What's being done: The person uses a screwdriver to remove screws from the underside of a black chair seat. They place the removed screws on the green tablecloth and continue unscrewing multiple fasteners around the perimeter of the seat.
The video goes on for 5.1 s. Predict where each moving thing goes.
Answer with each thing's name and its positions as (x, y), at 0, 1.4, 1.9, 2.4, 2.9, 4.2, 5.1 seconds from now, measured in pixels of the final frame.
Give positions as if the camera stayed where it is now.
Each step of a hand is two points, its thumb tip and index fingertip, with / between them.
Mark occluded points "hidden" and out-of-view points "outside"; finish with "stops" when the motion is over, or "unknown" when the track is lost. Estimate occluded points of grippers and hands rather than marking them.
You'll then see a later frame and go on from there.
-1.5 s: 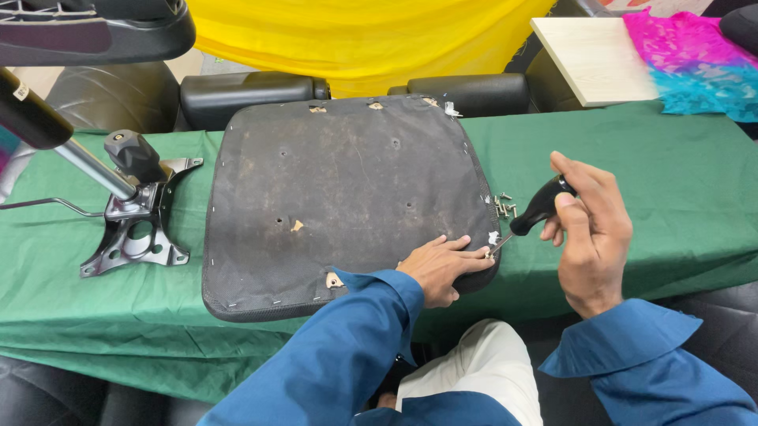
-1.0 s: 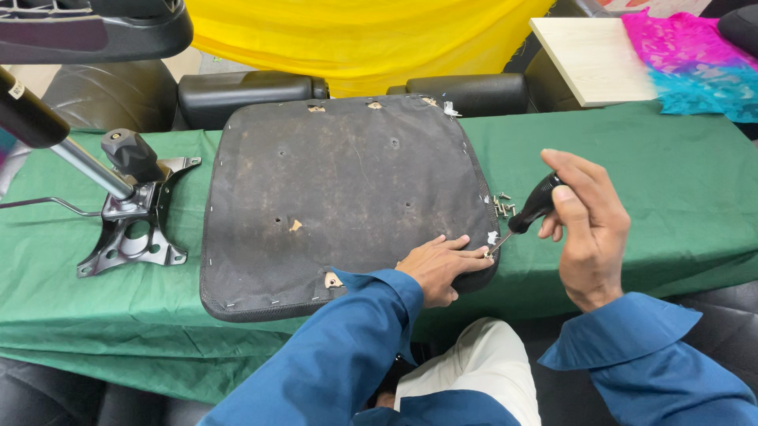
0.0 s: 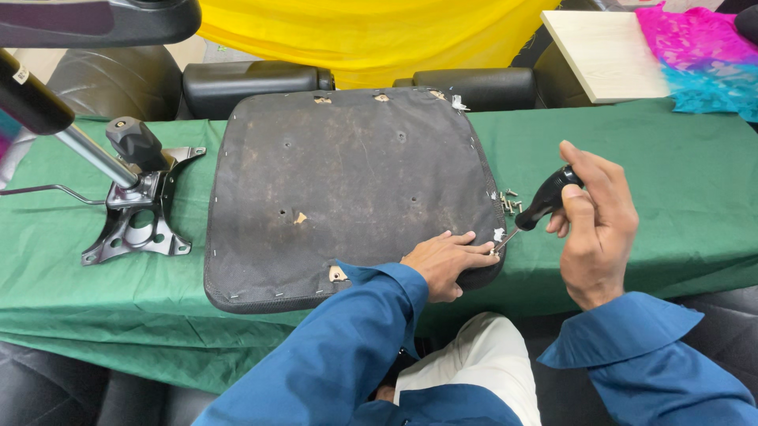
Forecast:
left hand: (450, 294)/(497, 257) (449, 288)/(498, 258) (449, 286)/(497, 259) (449, 286)/(495, 260) (449, 286)/(497, 260) (426, 265)/(429, 230) (364, 249)/(346, 209)
right hand: (573, 193)/(565, 157) (562, 181)/(553, 151) (571, 192)/(564, 161) (565, 190)/(555, 163) (562, 191)/(563, 158) (545, 189)/(555, 170) (553, 196)/(555, 162)

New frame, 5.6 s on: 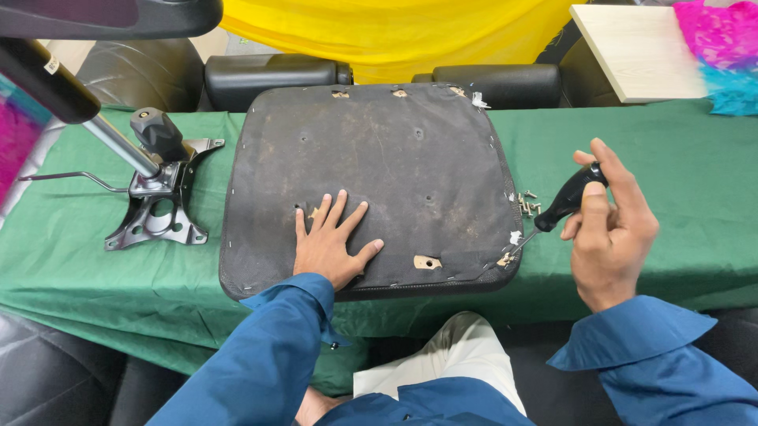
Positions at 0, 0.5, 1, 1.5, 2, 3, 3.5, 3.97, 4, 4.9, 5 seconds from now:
right hand: (592, 189)/(594, 149) (599, 196)/(599, 166) (563, 180)/(570, 168) (559, 180)/(563, 161) (561, 181)/(571, 160) (585, 199)/(585, 169) (582, 196)/(585, 160) (585, 193)/(590, 156) (582, 194)/(588, 157) (589, 200)/(583, 165) (575, 199)/(573, 173)

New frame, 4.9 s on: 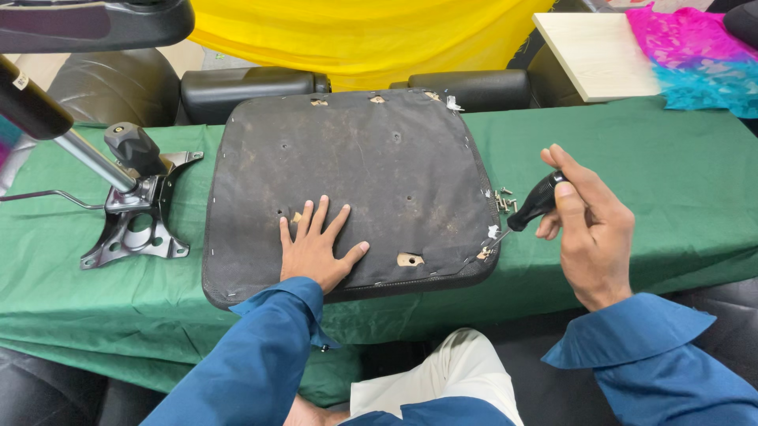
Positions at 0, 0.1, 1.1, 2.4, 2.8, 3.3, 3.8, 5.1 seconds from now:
left hand: (365, 247)/(345, 207) (366, 246)/(345, 206) (435, 280)/(444, 233) (382, 296)/(399, 238) (345, 291)/(332, 233) stops
right hand: (560, 189)/(553, 157) (548, 189)/(545, 165) (569, 196)/(563, 163) (528, 214)/(534, 185) (548, 214)/(545, 176) (553, 214)/(552, 181) (551, 211)/(548, 180) (542, 208)/(543, 170)

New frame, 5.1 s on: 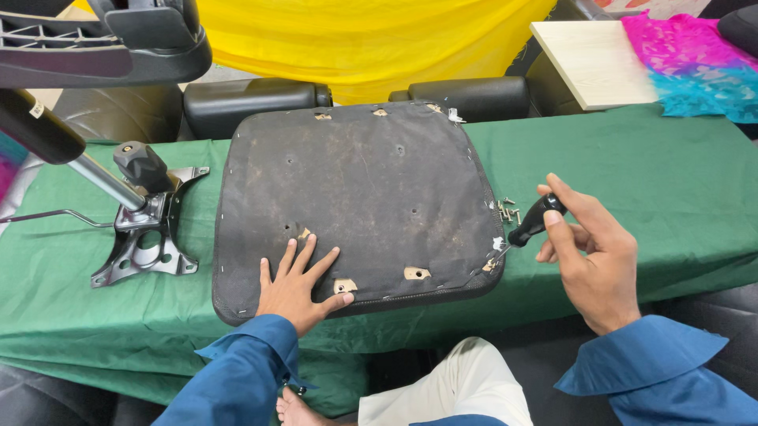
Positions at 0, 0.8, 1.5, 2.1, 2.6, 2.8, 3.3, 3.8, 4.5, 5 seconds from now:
right hand: (549, 218)/(549, 181) (560, 226)/(553, 190) (541, 219)/(542, 193) (558, 225)/(554, 185) (565, 226)/(564, 187) (548, 220)/(552, 193) (544, 218)/(548, 194) (561, 215)/(560, 185) (553, 219)/(559, 184) (552, 219)/(552, 187)

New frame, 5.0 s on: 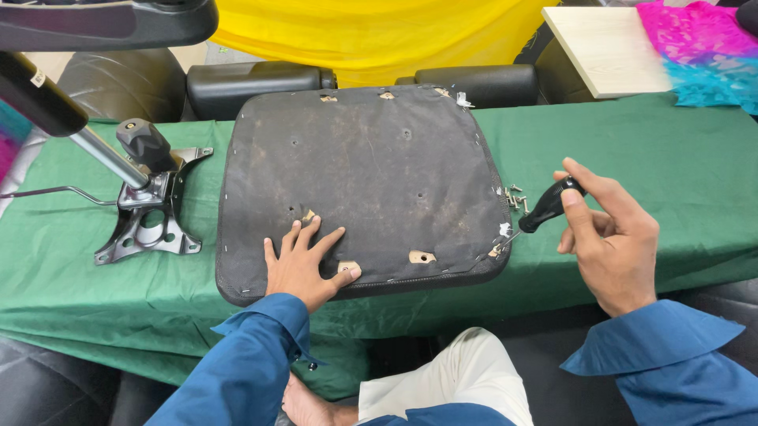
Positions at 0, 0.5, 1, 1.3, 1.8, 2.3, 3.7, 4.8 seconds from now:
black-handled screwdriver: hidden (546, 219) hidden hidden hidden hidden (530, 218) (559, 211)
right hand: (567, 198)/(568, 167) (579, 196)/(576, 163) (575, 199)/(573, 167) (581, 188)/(571, 170) (566, 196)/(567, 177) (561, 201)/(566, 179) (545, 193)/(549, 172) (592, 237)/(579, 236)

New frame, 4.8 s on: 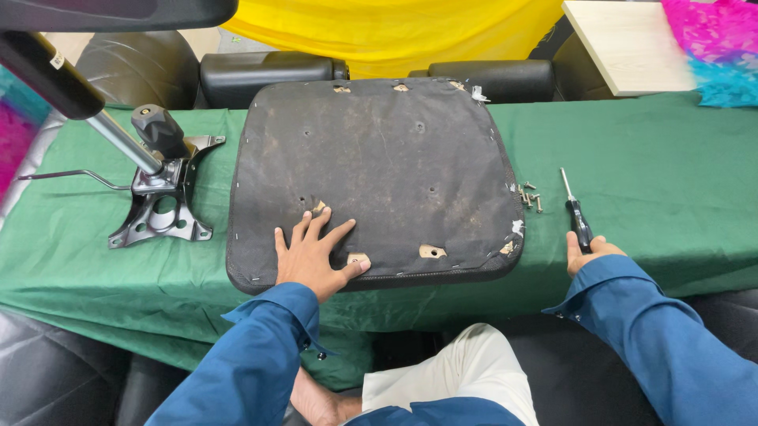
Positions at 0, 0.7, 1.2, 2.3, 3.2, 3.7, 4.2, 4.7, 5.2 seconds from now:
black-handled screwdriver: (574, 211) (572, 199) (572, 199) (572, 199) (572, 199) (572, 199) (572, 199) (578, 208) (571, 139)
small silver screw: hidden hidden hidden (534, 194) (438, 247) (435, 250) (438, 249) stops
left hand: (370, 268)/(352, 223) (369, 268)/(351, 224) (369, 267)/(353, 223) (367, 271)/(352, 226) (368, 261)/(352, 222) (438, 262)/(435, 244) (441, 254)/(430, 250) stops
right hand: (603, 239)/(590, 238) (549, 214)/(554, 209) (538, 212)/(547, 196) (542, 193)/(545, 188) (449, 245)/(439, 242) (441, 247)/(436, 247) (543, 209)/(555, 200) (574, 233)/(592, 239) (610, 146)/(600, 154)

